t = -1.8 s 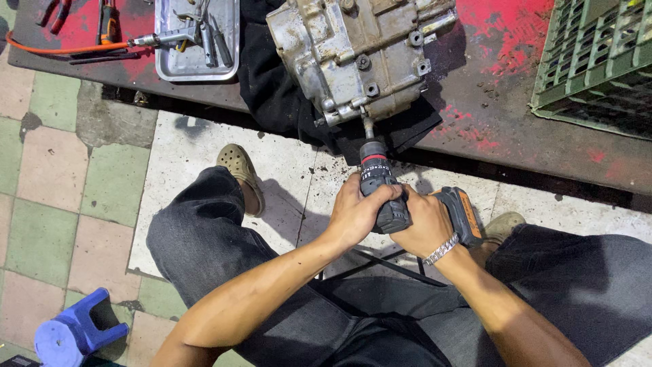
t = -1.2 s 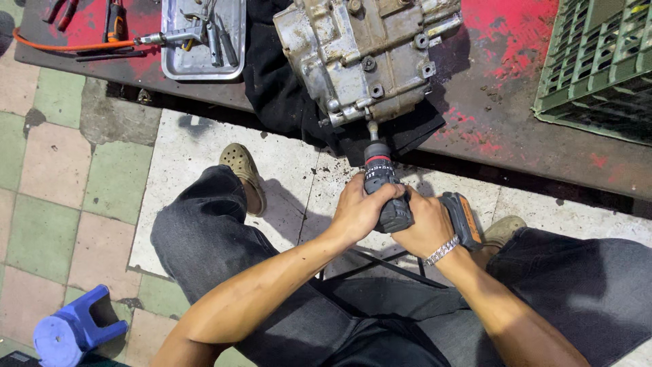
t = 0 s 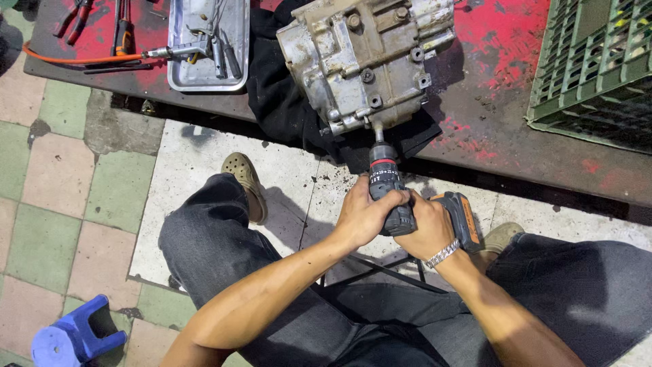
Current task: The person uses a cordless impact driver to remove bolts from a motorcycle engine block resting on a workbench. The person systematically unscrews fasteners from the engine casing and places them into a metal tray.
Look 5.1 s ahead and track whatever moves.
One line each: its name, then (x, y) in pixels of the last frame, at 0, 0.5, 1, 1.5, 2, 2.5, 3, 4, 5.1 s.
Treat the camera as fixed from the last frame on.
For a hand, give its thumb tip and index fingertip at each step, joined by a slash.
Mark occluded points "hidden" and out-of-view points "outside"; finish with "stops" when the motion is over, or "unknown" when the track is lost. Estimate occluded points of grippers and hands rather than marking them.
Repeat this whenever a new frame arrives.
cordless drill with orange-labelled battery: (392, 199) (394, 198) (394, 195) (390, 197) (391, 195) (398, 188) (400, 186) (404, 178) (409, 175)
left hand: (403, 195)/(382, 192) (405, 193)/(385, 192) (405, 189)/(389, 189) (400, 188)/(390, 190) (400, 188)/(390, 188) (407, 181)/(393, 183) (411, 177)/(406, 181) (409, 166)/(415, 170) (419, 164)/(416, 170)
right hand: (391, 217)/(401, 201) (394, 215)/(401, 200) (395, 213)/(401, 197) (391, 217)/(399, 199) (393, 216)/(400, 200) (403, 207)/(413, 201) (406, 209)/(413, 201) (412, 205)/(419, 192) (416, 200)/(419, 187)

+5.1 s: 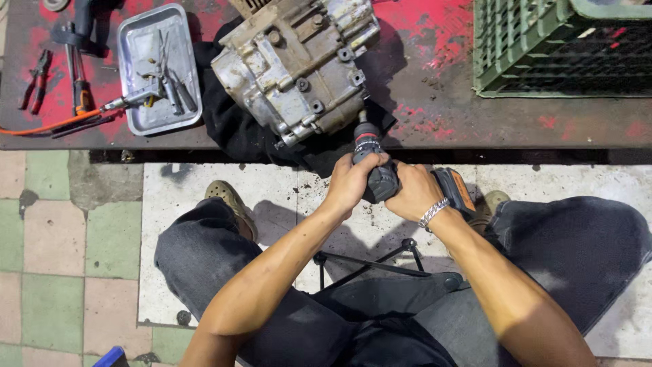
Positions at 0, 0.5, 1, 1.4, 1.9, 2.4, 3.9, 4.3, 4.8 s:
cordless drill with orange-labelled battery: (376, 169) (374, 164) (360, 171) (362, 183) (412, 170) (385, 190) (371, 189) stops
left hand: (381, 157)/(382, 163) (381, 149)/(377, 154) (366, 161)/(360, 160) (370, 176)/(355, 169) (380, 228)/(367, 174) (356, 201)/(359, 169) (354, 217)/(343, 191) (352, 214)/(345, 190) (352, 212)/(345, 184)
right hand: (389, 192)/(390, 179) (389, 187)/(391, 173) (366, 193)/(375, 175) (369, 202)/(376, 181) (383, 189)/(377, 176) (373, 178)/(375, 173) (357, 180)/(373, 138) (360, 178)/(367, 147) (360, 176)/(365, 149)

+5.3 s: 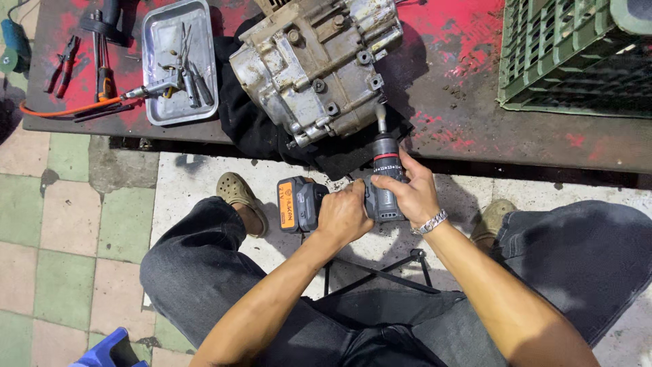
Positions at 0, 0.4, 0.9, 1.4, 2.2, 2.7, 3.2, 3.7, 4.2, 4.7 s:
cordless drill with orange-labelled battery: (386, 189) (383, 193) (380, 192) (374, 195) (371, 201) (371, 203) (368, 204) (376, 201) (376, 199) (376, 188)
left hand: (364, 216)/(357, 191) (363, 218)/(356, 190) (362, 219)/(354, 191) (358, 224)/(350, 204) (356, 230)/(348, 204) (354, 232)/(345, 203) (352, 231)/(343, 203) (355, 229)/(348, 205) (356, 225)/(350, 202) (357, 217)/(350, 196)
right hand: (374, 179)/(382, 150) (371, 185)/(377, 152) (368, 184)/(374, 154) (364, 189)/(370, 163) (359, 196)/(373, 155) (359, 197)/(375, 150) (356, 198)/(370, 154) (364, 192)/(368, 184) (366, 188)/(368, 180) (367, 179)/(371, 172)

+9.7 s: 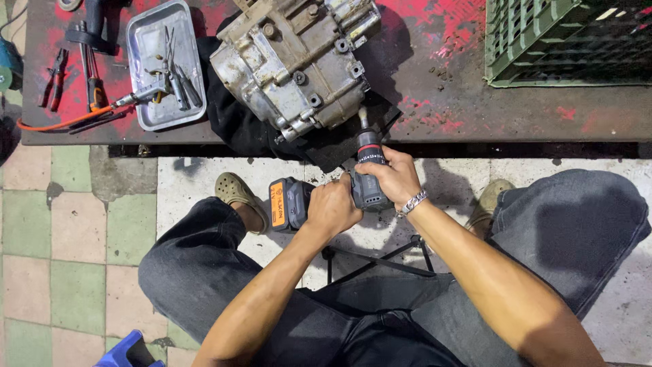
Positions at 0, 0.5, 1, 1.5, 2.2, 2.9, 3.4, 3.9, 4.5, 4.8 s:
cordless drill with orange-labelled battery: (370, 178) (386, 179) (383, 182) (380, 180) (363, 191) (363, 187) (379, 168) (405, 131) (443, 75) (442, 84)
left hand: (351, 208)/(344, 186) (378, 200)/(362, 181) (361, 199)/(350, 183) (357, 196)/(347, 180) (345, 209)/(336, 190) (351, 203)/(341, 186) (363, 190)/(354, 173) (396, 172)/(376, 154) (402, 162)/(380, 148) (397, 179)/(373, 172)
right hand: (359, 168)/(362, 162) (371, 164)/(364, 127) (361, 160)/(365, 160) (361, 160)/(363, 145) (344, 172)/(351, 135) (350, 163)/(367, 121) (366, 147)/(385, 110) (383, 135)/(389, 90) (379, 137)/(377, 71) (365, 166)/(354, 121)

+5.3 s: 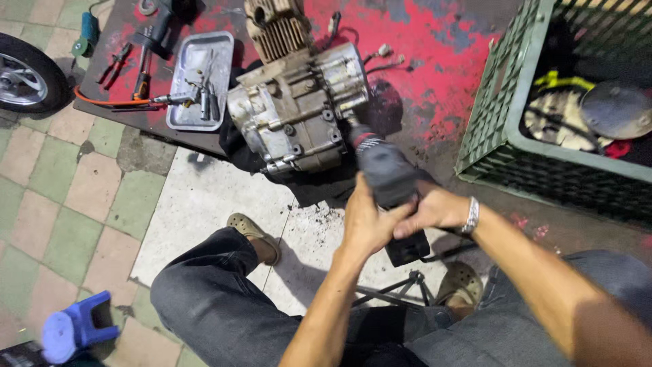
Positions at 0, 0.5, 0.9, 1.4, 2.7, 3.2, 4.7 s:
cordless drill with orange-labelled battery: (387, 175) (478, 136) (482, 150) (489, 165) (476, 145) (476, 145) (379, 191)
metal motorcycle engine block: (292, 110) (292, 110) (292, 110) (292, 110) (292, 92) (293, 90) (296, 82)
left hand: (409, 205)/(381, 171) (303, 203)/(292, 189) (320, 204)/(307, 190) (320, 216)/(306, 199) (262, 137)/(280, 155) (256, 132)/(261, 130) (321, 197)/(338, 179)
right hand: (395, 234)/(380, 186) (439, 155)/(448, 150) (446, 164)/(455, 147) (454, 203)/(475, 196) (382, 95)/(387, 88) (367, 78)/(366, 71) (378, 207)/(396, 195)

